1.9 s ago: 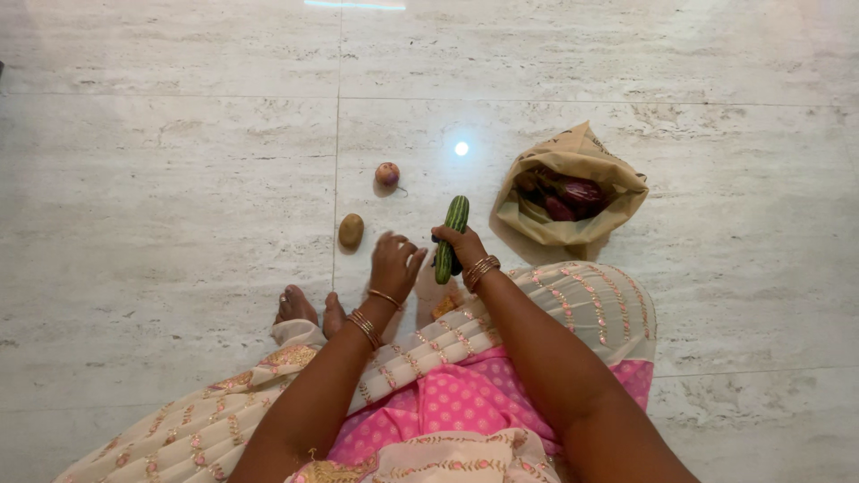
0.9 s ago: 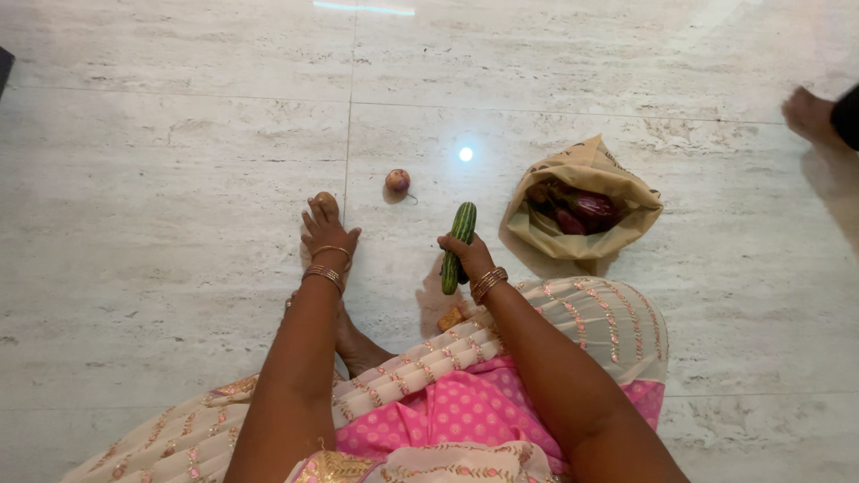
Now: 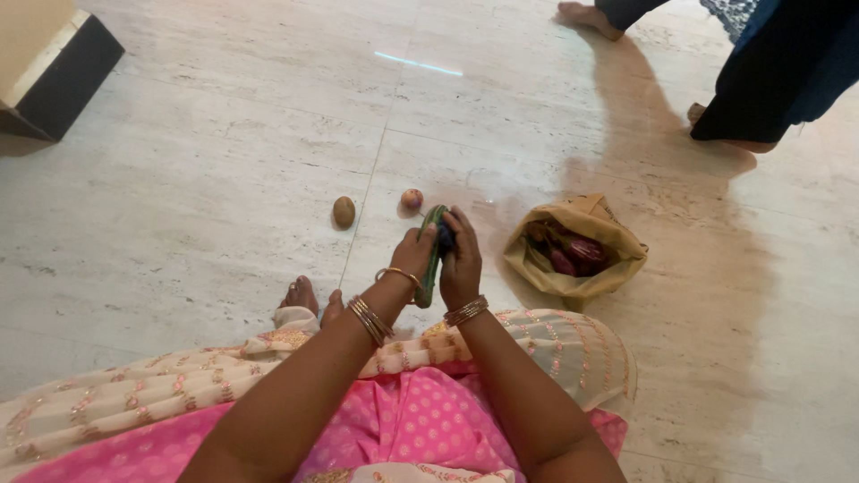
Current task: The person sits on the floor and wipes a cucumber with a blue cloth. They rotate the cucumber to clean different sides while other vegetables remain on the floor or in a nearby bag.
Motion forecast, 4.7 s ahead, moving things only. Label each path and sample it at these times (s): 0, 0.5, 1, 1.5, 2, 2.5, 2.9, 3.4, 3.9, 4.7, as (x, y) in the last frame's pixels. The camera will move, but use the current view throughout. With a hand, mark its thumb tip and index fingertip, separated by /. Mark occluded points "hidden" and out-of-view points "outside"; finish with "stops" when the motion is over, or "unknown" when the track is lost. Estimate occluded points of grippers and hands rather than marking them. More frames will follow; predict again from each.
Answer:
green striped cucumber: (429, 256) (416, 256) (428, 257) (414, 256) (442, 279) (459, 281) (400, 244) (447, 274) (439, 273) (450, 280)
blue cloth: (446, 236) (425, 255) (435, 263) (422, 282) (449, 260) (474, 242) (412, 283) (458, 251) (445, 257) (461, 251)
left hand: (431, 224)/(430, 237) (409, 236)/(416, 245) (418, 238)/(426, 245) (404, 234)/(415, 243) (430, 246)/(433, 262) (451, 261)/(458, 269) (384, 229)/(400, 238) (435, 246)/(446, 261) (425, 242)/(440, 259) (439, 247)/(452, 258)
right hand: (453, 244)/(445, 213) (430, 258)/(420, 243) (444, 270)/(430, 253) (434, 283)/(417, 267) (457, 265)/(445, 245) (481, 252)/(471, 229) (426, 287)/(408, 275) (466, 261)/(453, 238) (459, 260)/(444, 244) (468, 255)/(458, 236)

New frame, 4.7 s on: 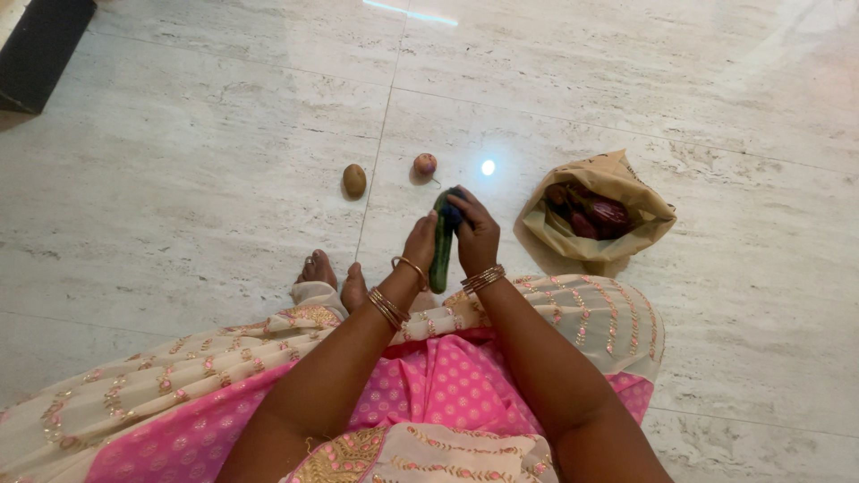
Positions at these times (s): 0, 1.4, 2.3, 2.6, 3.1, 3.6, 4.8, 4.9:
green striped cucumber: (442, 241) (428, 260) (328, 224) (329, 241) (369, 219) (410, 235) (420, 232) (421, 233)
blue cloth: (454, 211) (435, 228) (447, 208) (444, 212) (456, 221) (470, 230) (540, 226) (537, 221)
red-green tomato: hidden (446, 284) (434, 217) (435, 216) (514, 200) (543, 174) stops
red-green tomato: hidden (318, 210) (342, 222) (349, 226) (387, 217) (433, 207) (556, 215) (556, 215)
left hand: (431, 207)/(444, 219) (418, 217)/(426, 236) (345, 229)/(331, 218) (345, 214)/(339, 216) (381, 232)/(366, 215) (423, 213)/(425, 205) (420, 209)/(423, 216) (421, 209)/(423, 216)
right hand: (461, 215)/(450, 195) (439, 235)/(426, 217) (433, 238)/(440, 210) (429, 240)/(428, 216) (501, 226)/(516, 201) (459, 200)/(458, 200) (553, 208)/(567, 202) (547, 201)/(560, 190)

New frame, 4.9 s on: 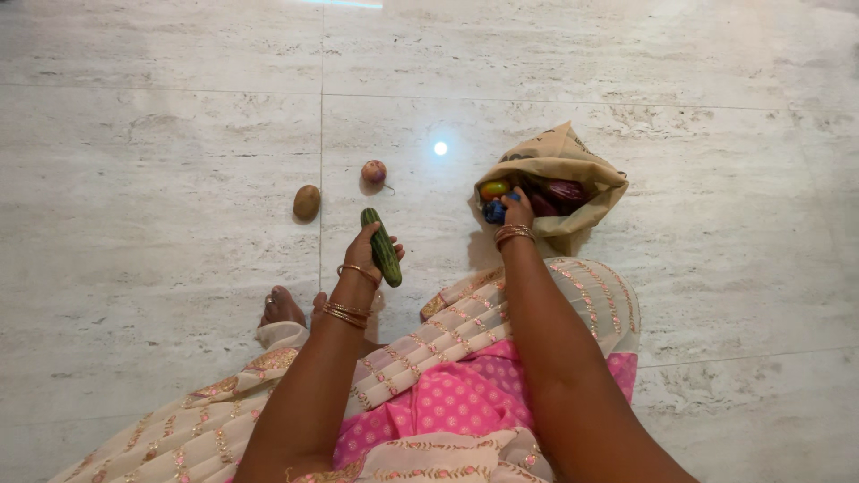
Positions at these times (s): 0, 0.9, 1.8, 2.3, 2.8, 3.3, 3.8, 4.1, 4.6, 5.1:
green striped cucumber: (381, 247) (390, 230) (426, 246) (397, 235) (373, 234) (387, 234) (420, 241) (386, 228) (410, 232) (411, 238)
blue cloth: (495, 211) (405, 238) (445, 203) (412, 224) (393, 243) (406, 235) (441, 209) (400, 238) (430, 212) (431, 213)
left hand: (376, 223)/(381, 228) (370, 202)/(393, 202) (408, 216)/(422, 212) (381, 206)/(392, 205) (356, 201)/(374, 211) (373, 206)/(385, 211) (415, 216)/(424, 223) (378, 202)/(389, 198) (406, 216)/(409, 204) (410, 210)/(415, 212)
right hand: (502, 190)/(512, 175) (414, 249)/(389, 237) (454, 210)/(442, 196) (423, 231)/(407, 225) (407, 249)/(391, 244) (418, 237)/(402, 232) (447, 205)/(439, 198) (413, 240)/(398, 236) (437, 210)/(427, 199) (429, 226)/(425, 209)

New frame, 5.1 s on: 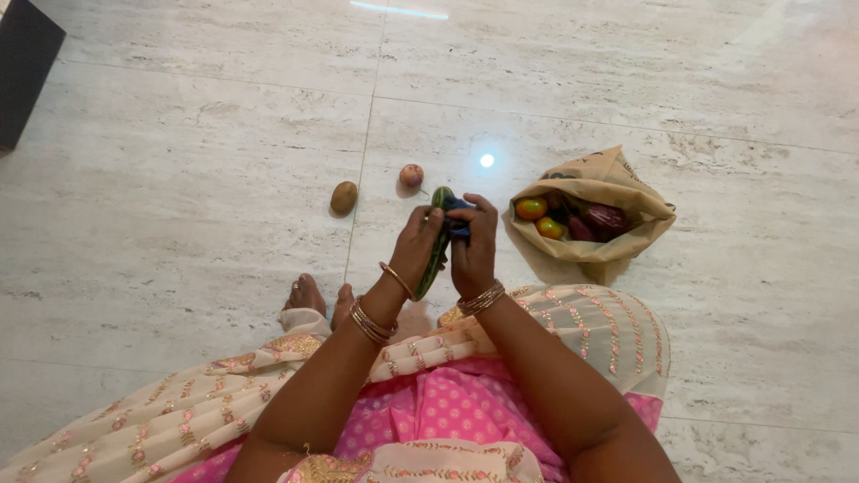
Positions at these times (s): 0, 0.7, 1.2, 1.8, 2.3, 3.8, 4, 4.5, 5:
green striped cucumber: (436, 241) (416, 237) (408, 232) (429, 242) (442, 255) (447, 259) (424, 243) (443, 258) (378, 225)
blue cloth: (459, 219) (429, 240) (423, 242) (455, 227) (464, 215) (470, 220) (440, 224) (457, 215) (396, 249)
left hand: (439, 214)/(444, 217) (412, 201)/(418, 210) (399, 199)/(409, 200) (437, 213)/(434, 210) (437, 216)/(448, 227) (456, 228)/(455, 228) (418, 208)/(422, 217) (434, 222)/(444, 226) (370, 202)/(375, 203)
right hand: (455, 232)/(452, 214) (438, 245)/(422, 223) (433, 249)/(416, 224) (455, 222)/(448, 199) (463, 215)/(457, 189) (475, 209)/(466, 193) (435, 230)/(435, 204) (466, 218)/(457, 195) (396, 274)/(389, 231)

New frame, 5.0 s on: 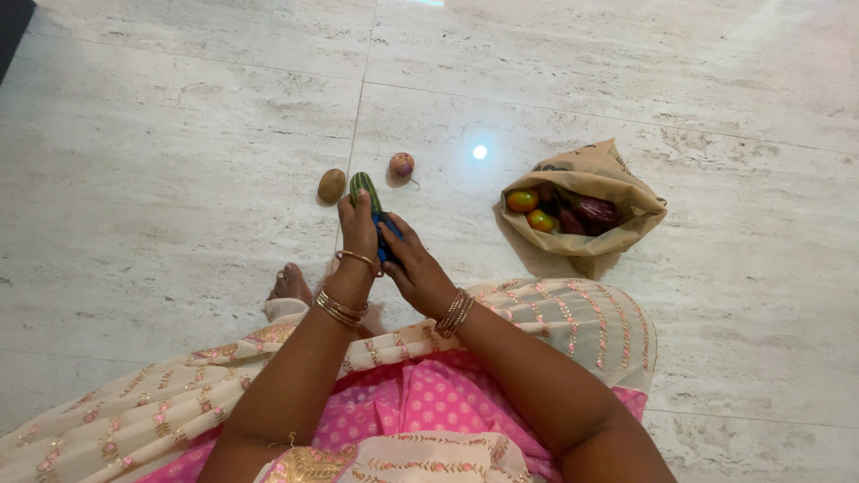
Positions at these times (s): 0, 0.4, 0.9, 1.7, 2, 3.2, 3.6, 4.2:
green striped cucumber: (369, 215) (422, 231) (403, 222) (403, 220) (404, 219) (418, 239) (419, 235) (434, 244)
blue cloth: (387, 239) (424, 209) (416, 216) (418, 216) (414, 217) (433, 207) (431, 213) (448, 198)
left hand: (361, 191)/(366, 192) (413, 207)/(419, 204) (403, 196)/(404, 204) (404, 199)/(401, 206) (402, 196)/(398, 192) (420, 208)/(408, 199) (419, 205)/(411, 191) (437, 215)/(432, 215)
right hand: (386, 265)/(380, 221) (435, 226)/(424, 194) (417, 233)/(417, 203) (418, 234)/(418, 209) (418, 236)/(418, 202) (431, 224)/(426, 203) (432, 228)/(432, 198) (449, 200)/(445, 185)

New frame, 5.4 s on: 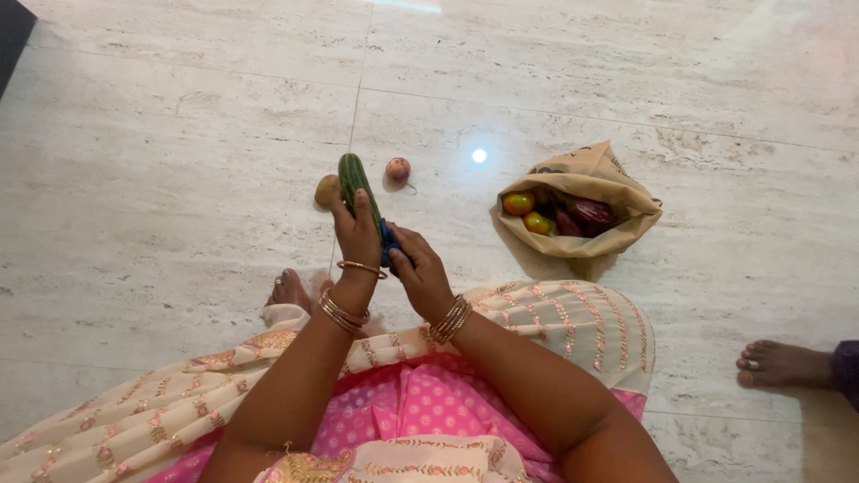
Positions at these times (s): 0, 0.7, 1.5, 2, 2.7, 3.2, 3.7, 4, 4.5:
green striped cucumber: (362, 205) (443, 233) (450, 243) (378, 209) (430, 233) (403, 226) (421, 236) (377, 209) (422, 206)
blue cloth: (388, 243) (460, 203) (465, 192) (392, 236) (451, 203) (413, 223) (435, 205) (392, 230) (432, 200)
left hand: (359, 193)/(356, 186) (453, 233)/(436, 215) (456, 237)/(447, 220) (371, 195)/(371, 191) (443, 223)/(429, 215) (395, 202)/(409, 208) (421, 214)/(420, 233) (366, 197)/(377, 204) (428, 221)/(428, 219)
right hand: (395, 252)/(391, 224) (465, 196)/(457, 179) (466, 197)/(463, 178) (399, 249)/(394, 217) (450, 203)/(444, 187) (410, 238)/(411, 203) (432, 216)/(428, 198) (390, 257)/(389, 218) (430, 218)/(435, 187)

